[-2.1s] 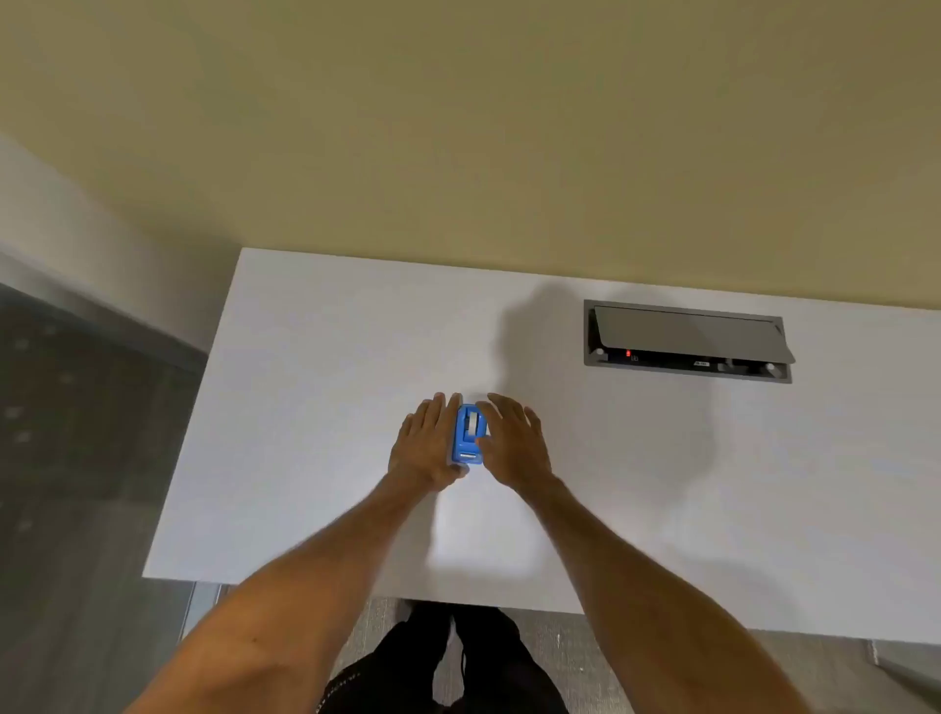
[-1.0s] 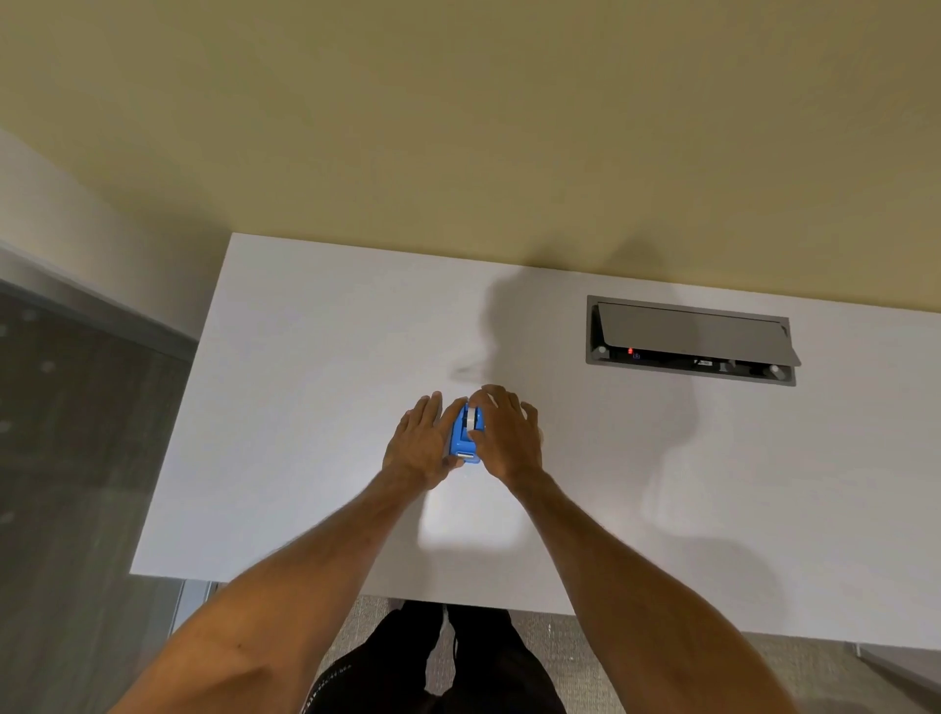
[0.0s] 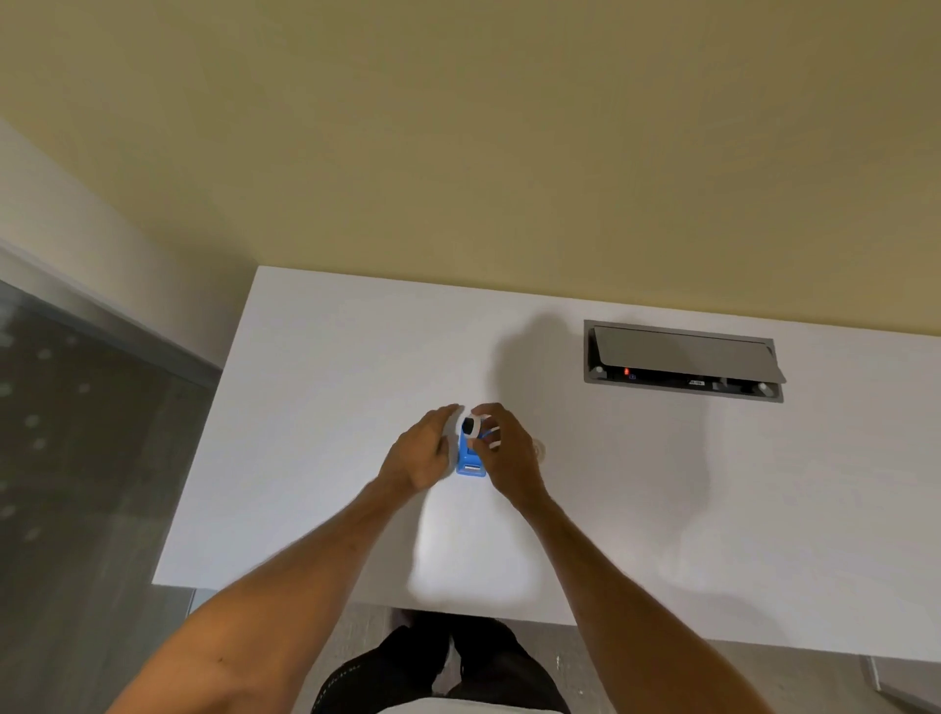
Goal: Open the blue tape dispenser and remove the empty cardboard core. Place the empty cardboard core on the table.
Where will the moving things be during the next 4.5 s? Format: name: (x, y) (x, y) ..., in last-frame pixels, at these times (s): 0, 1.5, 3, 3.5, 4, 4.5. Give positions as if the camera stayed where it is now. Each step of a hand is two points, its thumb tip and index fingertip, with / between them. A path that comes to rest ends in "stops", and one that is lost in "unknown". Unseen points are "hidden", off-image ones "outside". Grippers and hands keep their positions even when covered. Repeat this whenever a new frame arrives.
empty white tape core: (468, 425) (450, 441) (412, 423) (401, 417) stops
black dispenser spindle: (468, 425) (448, 443) (460, 433) (460, 423) (460, 429) (460, 442)
left hand: (451, 434)/(455, 405) (448, 439)/(455, 438) (407, 439)/(413, 412) (405, 433)/(401, 406) (402, 431)/(394, 402) (439, 448)/(451, 422)
right hand: (475, 437)/(480, 418) (463, 453)/(465, 433) (461, 437)/(466, 433) (463, 428)/(467, 427) (462, 429)/(467, 430) (465, 443)/(467, 436)

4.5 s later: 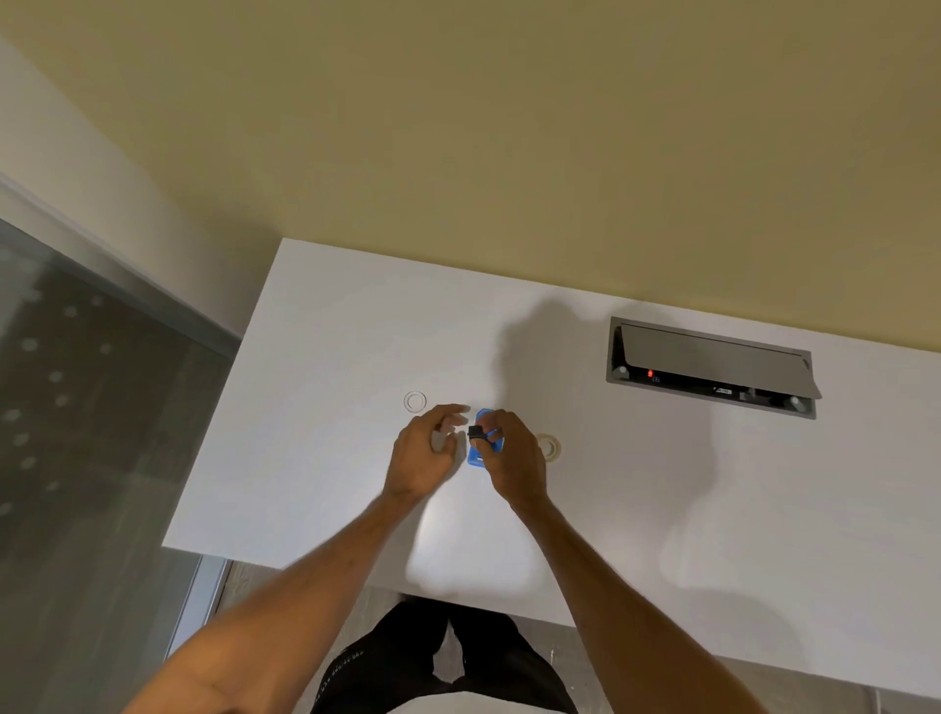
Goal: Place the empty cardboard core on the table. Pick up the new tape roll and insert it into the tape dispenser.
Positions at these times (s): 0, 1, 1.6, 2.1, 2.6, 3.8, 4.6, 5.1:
black dispenser spindle: (475, 433) (491, 436) (493, 430) (493, 426) (504, 442) (518, 468) (502, 460) (501, 460)
new clear tape roll: (547, 448) (548, 449) (546, 447) (532, 443) (524, 453) (517, 462) (503, 455) (502, 456)
left hand: (453, 438)/(468, 412) (481, 436)/(487, 433) (486, 430)/(491, 426) (484, 426)/(492, 422) (495, 439)/(501, 430) (503, 465)/(513, 453) (485, 459)/(497, 448) (477, 461)/(493, 456)
right hand: (480, 435)/(482, 427) (557, 465)/(557, 441) (536, 456)/(557, 430) (525, 453)/(544, 430) (522, 474)/(537, 441) (516, 488)/(529, 462) (502, 477)/(507, 446) (501, 474)/(502, 447)

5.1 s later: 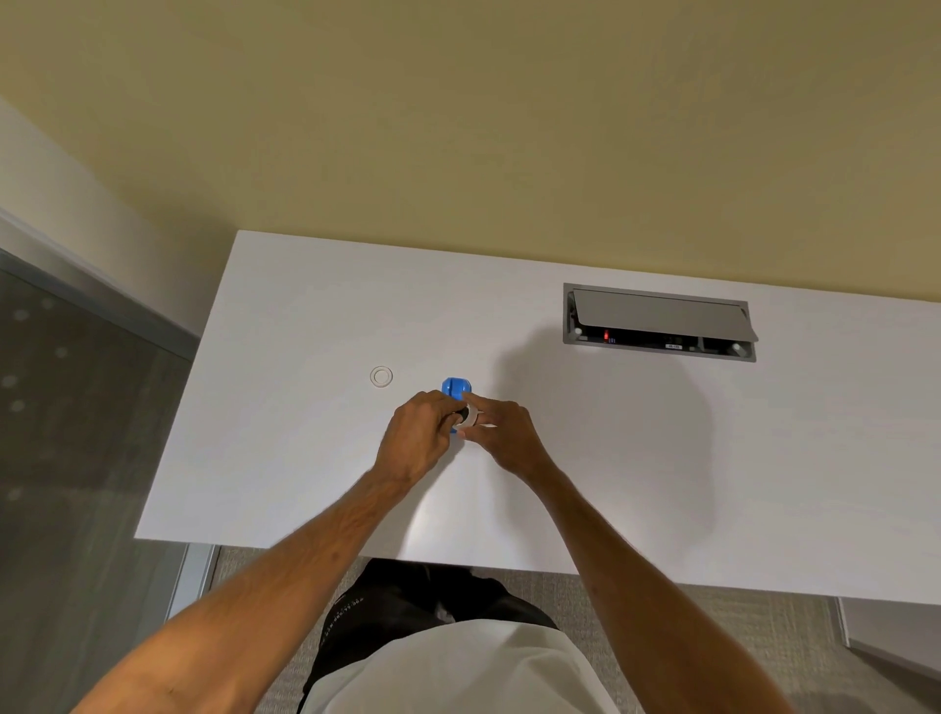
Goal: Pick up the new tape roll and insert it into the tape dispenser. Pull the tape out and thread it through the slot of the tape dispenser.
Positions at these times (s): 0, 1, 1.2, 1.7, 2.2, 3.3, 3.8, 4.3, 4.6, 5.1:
black dispenser spindle: (463, 415) (456, 397) (454, 393) (452, 387) (453, 385) (453, 387) (453, 391) hidden hidden hidden
new clear tape roll: (468, 417) (462, 395) (459, 393) stops
left hand: (441, 418)/(457, 413) (426, 416)/(440, 393) (443, 423)/(445, 400) (454, 423)/(444, 376) (457, 418)/(451, 382) (456, 421)/(445, 382) (460, 418)/(449, 381) (452, 400)/(453, 377) (459, 401)/(454, 382) (452, 408)/(452, 380)
right hand: (464, 427)/(464, 404) (460, 409)/(467, 387) (458, 405)/(463, 384) (454, 390)/(464, 374) (455, 391)/(464, 373) (455, 390)/(464, 375) (454, 398)/(464, 378) (463, 380)/(464, 375) (460, 380)/(465, 376) (461, 372)/(466, 376)

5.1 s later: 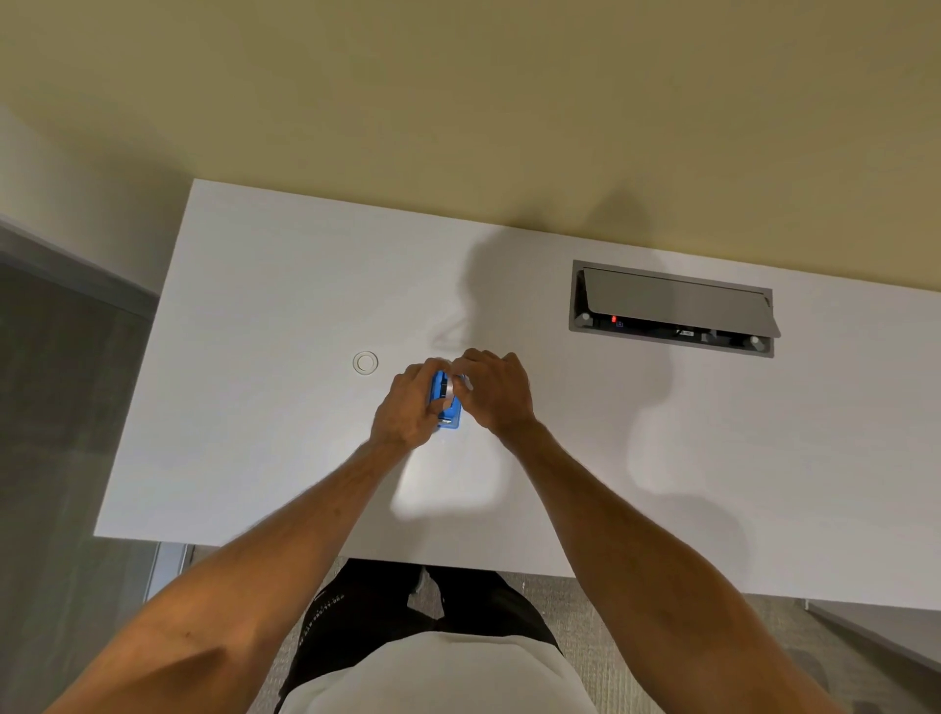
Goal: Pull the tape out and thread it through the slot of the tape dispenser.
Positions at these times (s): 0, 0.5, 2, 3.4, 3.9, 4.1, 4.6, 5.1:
right hand: (456, 368)/(462, 370) (452, 378)/(466, 380) (448, 386)/(464, 377) (450, 383)/(471, 381) (450, 386)/(467, 380) (451, 381)/(470, 379) (464, 382)/(464, 371) (456, 394)/(461, 386)

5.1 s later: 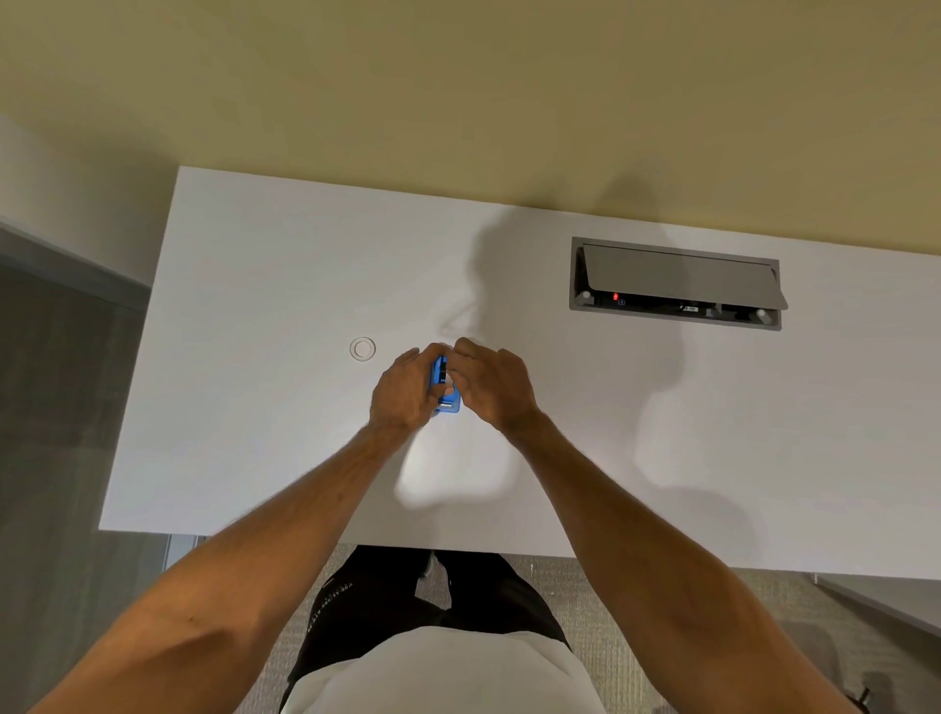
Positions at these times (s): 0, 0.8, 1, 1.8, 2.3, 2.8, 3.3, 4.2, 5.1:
left hand: (444, 384)/(444, 363) (443, 392)/(445, 356) (442, 384)/(444, 355) (430, 394)/(436, 364) (436, 393)/(438, 366) (434, 415)/(432, 348) (434, 412)/(436, 355) (449, 412)/(433, 357) (421, 415)/(433, 348)
right hand: (455, 377)/(459, 369) (471, 360)/(474, 364) (476, 376)/(468, 384) (438, 391)/(444, 397) (446, 394)/(446, 398) (439, 394)/(444, 396) (442, 409)/(445, 408) (448, 419)/(444, 422) (449, 419)/(445, 424)

